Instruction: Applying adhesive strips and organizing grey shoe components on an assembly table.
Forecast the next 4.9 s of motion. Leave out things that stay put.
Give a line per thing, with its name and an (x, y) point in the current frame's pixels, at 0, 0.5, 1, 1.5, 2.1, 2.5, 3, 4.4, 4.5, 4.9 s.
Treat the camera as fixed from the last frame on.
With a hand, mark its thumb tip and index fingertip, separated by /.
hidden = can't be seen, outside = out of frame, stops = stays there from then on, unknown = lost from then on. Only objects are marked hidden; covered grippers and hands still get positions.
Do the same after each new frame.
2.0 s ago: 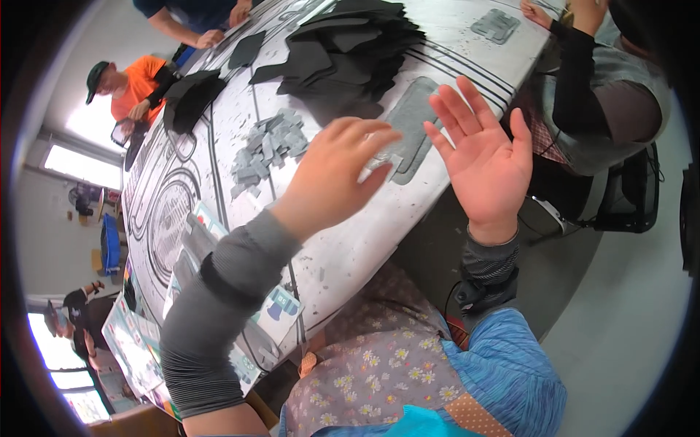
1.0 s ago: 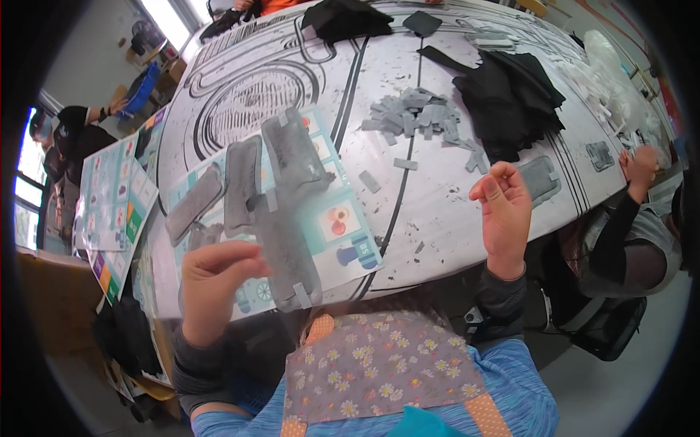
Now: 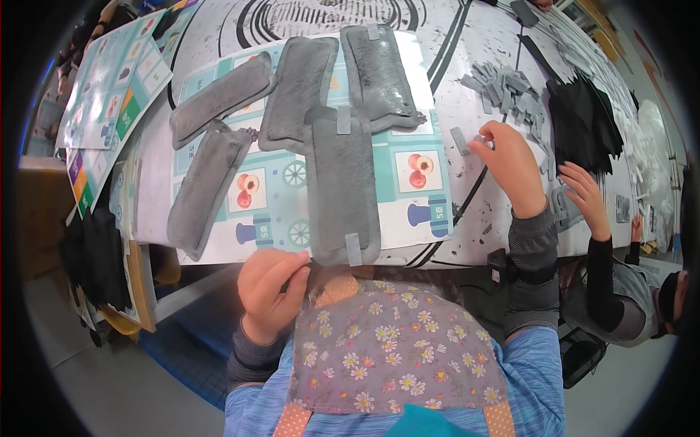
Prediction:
small grey adhesive strip: (459, 141) (460, 143) (430, 120) (399, 121) (396, 119) (395, 119) (393, 118) (396, 119) (396, 119) (388, 122)
left hand: (301, 265)/(300, 256) (305, 262)/(309, 254) (296, 243)/(308, 227) (382, 200)/(389, 175) (395, 192)/(396, 163) (397, 184)/(394, 159) (394, 183)/(395, 157) (340, 124)/(332, 125) stops
right hand: (475, 139)/(485, 138) (462, 139)/(465, 133) (429, 109)/(427, 106) (398, 107)/(397, 109) (395, 105)/(395, 106) (394, 106)/(395, 103) (393, 105)/(404, 92) (368, 27)/(374, 28) (372, 28)/(373, 27) (403, 22)/(411, 25)

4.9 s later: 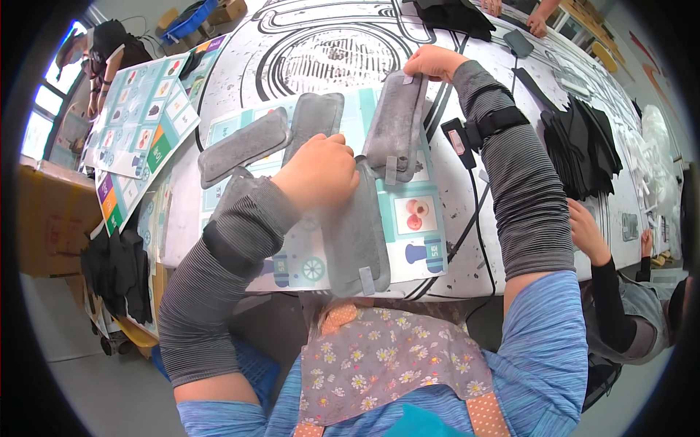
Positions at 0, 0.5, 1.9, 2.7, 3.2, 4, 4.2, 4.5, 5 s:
grey padded shoe piece: (395, 126) (464, 107) (485, 244) (484, 253) stops
grey padded shoe piece: (355, 227) (372, 228) (364, 226) stops
small grey adhesive strip: (392, 169) (445, 158) (439, 250) (458, 255) stops
small grey adhesive strip: (488, 179) (488, 179) (488, 179) (488, 179) (488, 179) (488, 176) (454, 147) (360, 148) (301, 186)
left hand: (350, 174)/(340, 175) (341, 177)/(337, 174) (349, 245)/(366, 231) (414, 298)/(418, 274) (441, 308)/(436, 300) (296, 292)/(288, 284) (284, 257)/(282, 244) (294, 243)/(289, 229) (308, 244)/(304, 234)
right hand: (403, 72)/(411, 74) (491, 59)/(488, 56) (545, 252)/(562, 233) (549, 239)/(508, 249) (505, 294)/(449, 305) (494, 176)/(499, 174) (458, 146)/(451, 140) (364, 146)/(363, 147) (305, 174)/(304, 173)

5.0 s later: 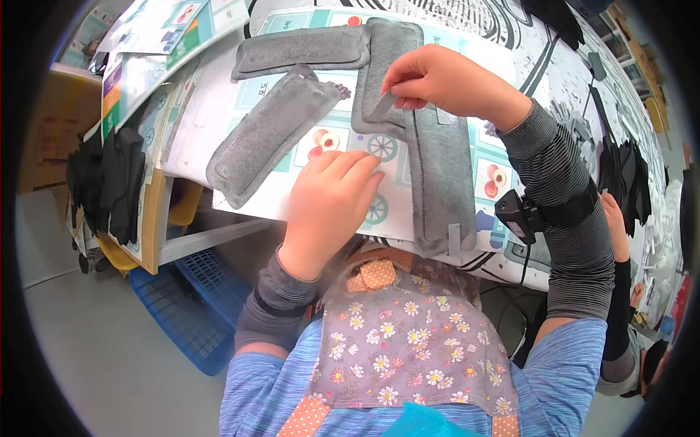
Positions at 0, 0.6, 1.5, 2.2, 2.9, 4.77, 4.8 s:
grey padded shoe piece: (442, 180) (442, 180) (442, 180) (442, 180) (438, 176) (503, 14) (503, 14)
small grey adhesive strip: (382, 107) (379, 127) (377, 125) (381, 116) stops
left hand: (373, 178)/(374, 164) (370, 170)/(375, 146) (369, 168)/(376, 144) (381, 152)/(380, 142) (376, 143)/(383, 124) (376, 142)/(379, 127) (375, 142)/(378, 127)
right hand: (393, 95)/(389, 94) (383, 110)/(382, 92) (380, 106)/(378, 90) (450, 68)/(455, 52) (448, 118)/(444, 109) (540, 91)/(543, 86) (540, 104)/(543, 98)

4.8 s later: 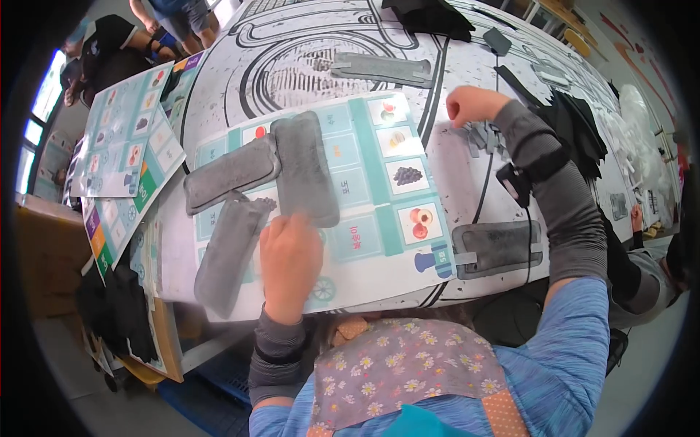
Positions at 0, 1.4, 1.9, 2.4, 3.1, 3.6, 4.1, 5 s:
small grey adhesive strip: hidden (298, 112) (297, 123) (298, 125) (297, 131) (305, 129) (309, 126) (293, 124)
left hand: (312, 232)/(310, 220) (298, 237)/(310, 221) (302, 238)/(308, 220) (299, 238)/(309, 223) (304, 239)/(310, 222) (313, 234)/(313, 215) (316, 232)/(316, 219) (315, 226)/(316, 219)
right hand: (455, 120)/(457, 112) (297, 101)/(298, 97) (294, 113)/(300, 99) (294, 116)/(297, 103) (295, 130)/(300, 115) (305, 133)/(308, 115) (305, 128)/(309, 111) (299, 99)/(309, 93)

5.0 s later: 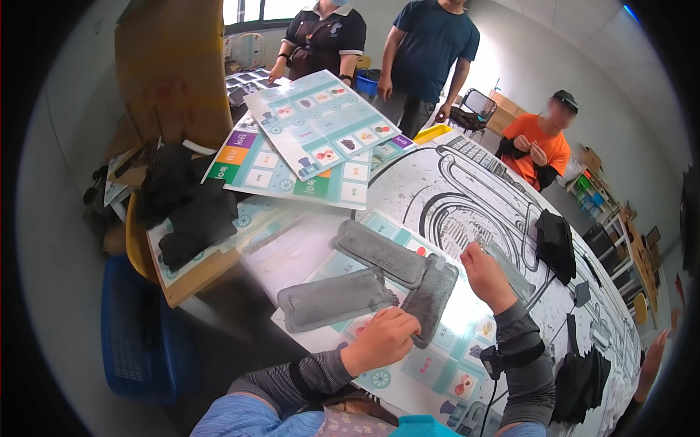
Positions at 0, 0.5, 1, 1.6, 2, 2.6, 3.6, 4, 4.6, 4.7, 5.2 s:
left hand: (409, 336)/(415, 333) (399, 336)/(407, 333) (392, 330)/(401, 329) (392, 328)/(399, 327) (398, 332)/(405, 333) (398, 331)/(406, 325) (397, 326)/(405, 320) (399, 329)/(406, 325) (410, 337)/(413, 327) stops
right hand: (464, 257)/(469, 257) (456, 273)/(467, 277) (450, 285)/(458, 285) (436, 343)/(445, 340) (532, 365)/(529, 356) (529, 359)/(533, 360) (525, 350)/(549, 334) (537, 354)/(541, 350) (533, 367)/(539, 367) (524, 379)/(534, 379) outside

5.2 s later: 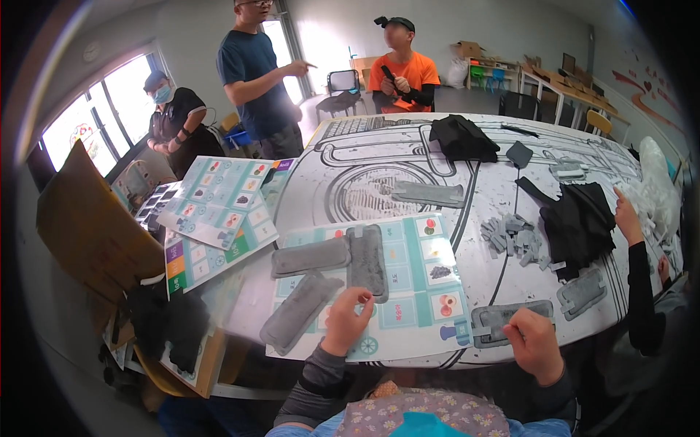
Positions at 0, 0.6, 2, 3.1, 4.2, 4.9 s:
left hand: (371, 302)/(368, 296) (372, 303)/(369, 297) (374, 306)/(372, 300) (429, 361)/(426, 350) (380, 353)/(378, 349) (356, 333)/(354, 326)
right hand: (502, 331)/(511, 332) (477, 340)/(487, 339) (497, 330)/(500, 330) (436, 367)/(434, 358) (497, 304)/(506, 306) (373, 310)/(373, 309)

